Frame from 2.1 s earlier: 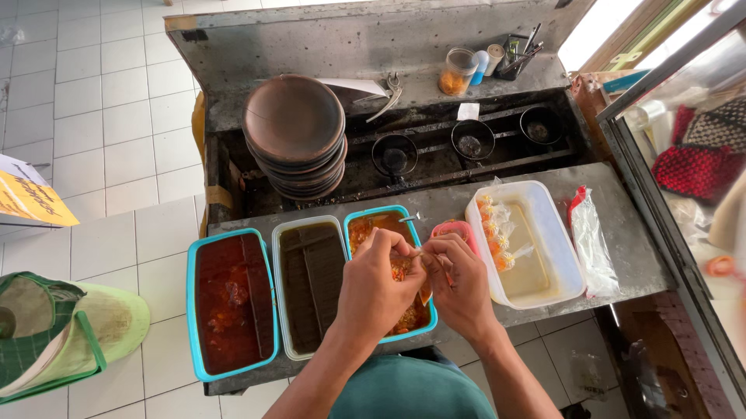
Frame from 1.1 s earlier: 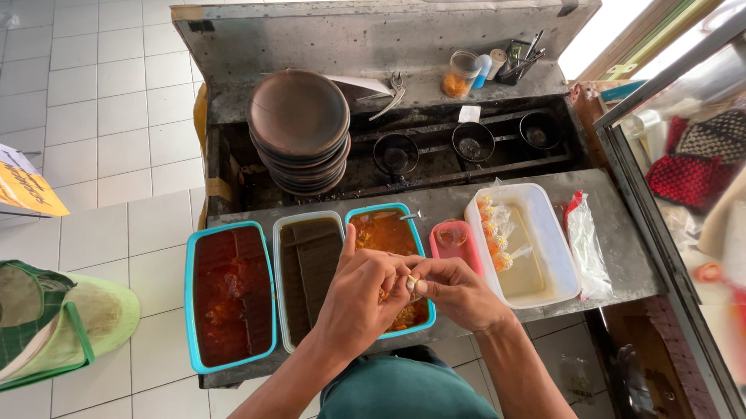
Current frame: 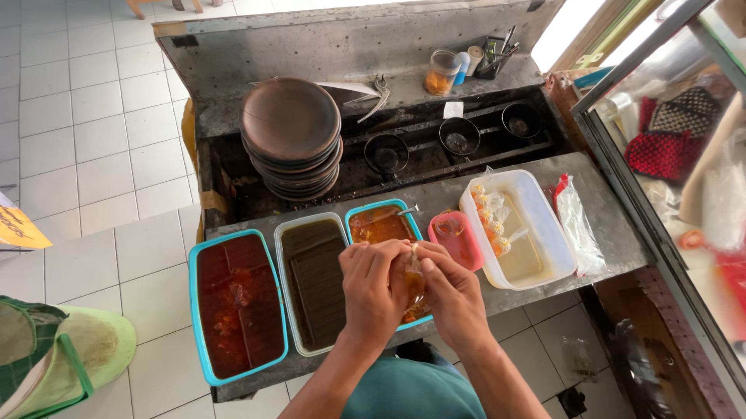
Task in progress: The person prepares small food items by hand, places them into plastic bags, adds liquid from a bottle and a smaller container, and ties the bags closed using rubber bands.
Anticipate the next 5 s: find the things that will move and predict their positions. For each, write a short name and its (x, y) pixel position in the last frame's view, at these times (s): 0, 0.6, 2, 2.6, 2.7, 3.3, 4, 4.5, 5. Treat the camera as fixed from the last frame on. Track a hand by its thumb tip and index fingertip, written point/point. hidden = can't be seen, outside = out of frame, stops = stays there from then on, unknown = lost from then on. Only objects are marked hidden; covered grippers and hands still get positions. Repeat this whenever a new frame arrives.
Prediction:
small plastic bag of orange chili sauce: (414, 279) (414, 301) (523, 335) (631, 339) (619, 333) (588, 323) (561, 292) (592, 277) (613, 265)
left hand: (406, 252)/(406, 251) (408, 269)/(404, 264) (528, 280)/(529, 278) (620, 309)/(618, 304) (612, 306)/(616, 304) (572, 285)/(583, 284) (558, 256)/(564, 254) (596, 248)/(601, 254) (606, 237)/(608, 241)
right hand: (433, 263)/(412, 251) (422, 278)/(420, 267) (523, 298)/(520, 291) (639, 309)/(654, 305) (639, 307)/(648, 295) (596, 283)/(599, 255) (567, 256)/(569, 235) (624, 248)/(614, 215) (645, 237)/(650, 229)

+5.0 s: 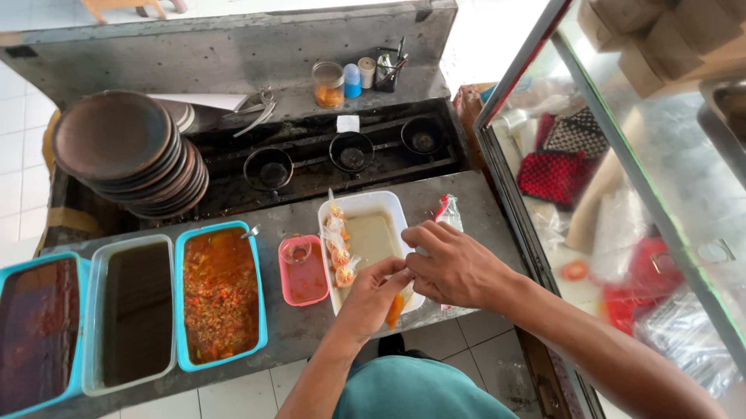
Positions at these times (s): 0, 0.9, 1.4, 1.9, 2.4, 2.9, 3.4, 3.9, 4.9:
small plastic bag of orange chili sauce: (396, 305) (416, 293) (379, 275) (368, 293) (357, 293) (353, 296) (353, 293) (353, 292) (341, 289)
left hand: (410, 271)/(418, 275) (413, 261)/(421, 265) (374, 266)/(378, 262) (308, 283)/(308, 275) (313, 287)/(315, 284) (313, 287)/(317, 285) (310, 282)/(315, 281) (302, 280)/(310, 279) (412, 296)/(406, 301)
right hand: (416, 276)/(420, 267) (442, 238)/(438, 227) (380, 290)/(378, 260) (369, 303)/(367, 281) (360, 302)/(364, 282) (352, 305)/(361, 286) (365, 309)/(362, 276) (370, 296)/(356, 262) (457, 299)/(460, 288)

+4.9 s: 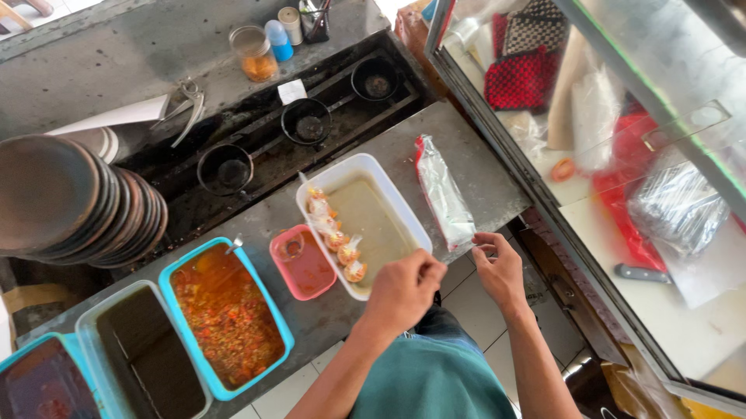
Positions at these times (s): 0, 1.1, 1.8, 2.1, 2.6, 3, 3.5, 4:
empty clear plastic bag: hidden hidden hidden hidden (493, 212) (492, 218) (470, 225) (433, 254)
left hand: (441, 266)/(435, 271) (469, 239)/(470, 232) (464, 231)/(463, 224) (464, 231)/(465, 225) (486, 210)/(482, 214) (481, 202)/(488, 209) (444, 222)/(470, 223) (407, 252)/(405, 251)
right hand: (477, 248)/(476, 236) (482, 243)/(482, 224) (485, 243)/(482, 238) (485, 241)/(484, 237) (484, 242)/(488, 236) (505, 239)/(522, 194) (496, 235)/(491, 230) (461, 257)/(463, 254)

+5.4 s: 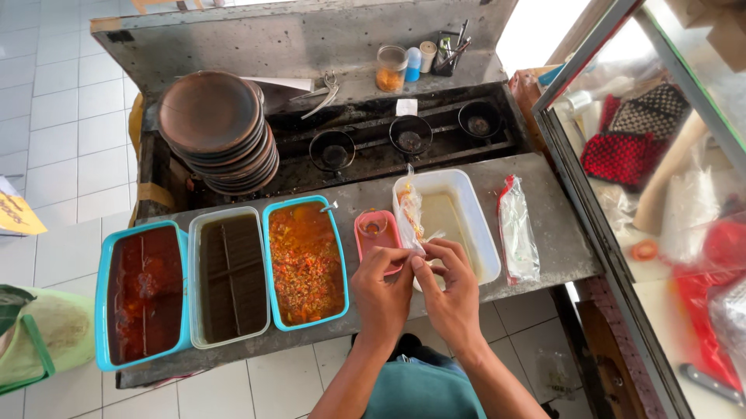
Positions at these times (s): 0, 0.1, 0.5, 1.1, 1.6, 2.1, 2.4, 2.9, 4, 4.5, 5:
empty clear plastic bag: (409, 233) (404, 231) (403, 257) (383, 257) (358, 221) (340, 222) (339, 222) (354, 231) (380, 238) (370, 218) (359, 222)
left hand: (416, 253)/(411, 251) (421, 260)/(418, 252) (432, 274)/(427, 269) (405, 272)/(404, 264) (365, 256)/(363, 252) (367, 253)/(368, 244) (364, 248)/(363, 244) (376, 249)/(374, 247) (374, 246)/(370, 243) (385, 255)/(378, 250) (362, 227)/(370, 228)
right hand: (417, 260)/(419, 246) (425, 261)/(422, 249) (440, 269)/(435, 264) (415, 268)/(411, 264) (382, 261)/(384, 249) (372, 248)/(370, 243) (374, 248)/(377, 230) (381, 247)/(385, 241) (380, 257)/(395, 236) (395, 246)/(401, 234) (391, 257)/(399, 240)

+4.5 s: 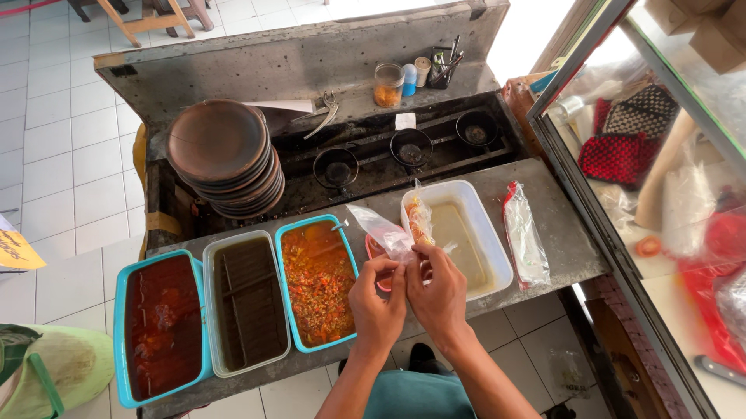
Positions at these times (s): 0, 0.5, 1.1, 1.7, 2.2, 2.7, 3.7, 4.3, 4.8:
empty clear plastic bag: (384, 232) (372, 237) (379, 241) (394, 244) (391, 251) (386, 266) (394, 258) (414, 238) (394, 230)
left hand: (401, 267)/(394, 264) (375, 241)/(382, 242) (380, 253)/(361, 238) (391, 271)/(366, 256) (387, 270)/(377, 268) (384, 273)/(390, 271) (394, 270)/(403, 290) (410, 277)/(400, 277) (406, 275)/(401, 270)
right hand: (410, 258)/(415, 246) (407, 269)/(415, 252) (413, 267)/(419, 258) (402, 270)/(409, 266) (399, 271)/(408, 264) (402, 268)/(412, 261) (424, 273)/(430, 270) (429, 260)/(438, 263) (412, 269)/(424, 255)

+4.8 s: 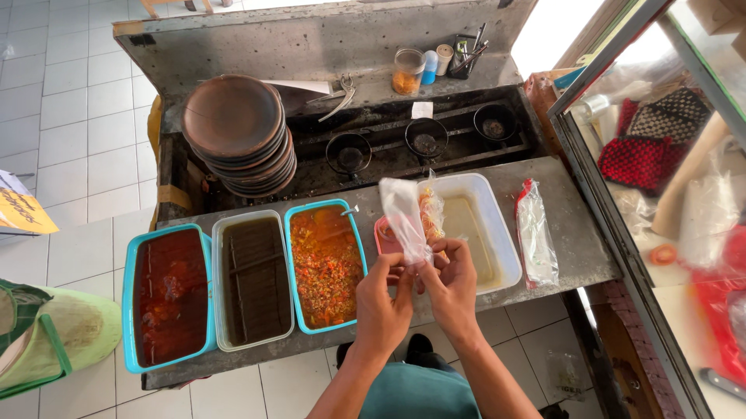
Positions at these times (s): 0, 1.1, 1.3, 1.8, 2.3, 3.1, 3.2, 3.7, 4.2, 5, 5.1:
empty clear plastic bag: (404, 221) (406, 242) (417, 234) (403, 228) (387, 244) (378, 243) (379, 244) (381, 240) (386, 249) (383, 262) (384, 262)
left hand: (413, 268)/(409, 261) (401, 244)/(385, 248) (419, 265)/(402, 265) (410, 273)/(404, 271) (407, 259)/(399, 256) (385, 246)/(396, 249) (386, 248)/(395, 247) (370, 240)/(378, 241) (346, 234)/(353, 237) (345, 230)/(350, 245) (344, 232)/(349, 246)
right hand: (419, 261)/(432, 248) (426, 265)/(433, 259) (425, 262)/(435, 263) (428, 256)/(436, 250) (426, 269)/(429, 265) (413, 271)/(416, 267) (415, 272)/(417, 266) (415, 267)/(418, 263) (417, 275)/(412, 266) (414, 278)/(412, 272) (411, 282)/(416, 275)

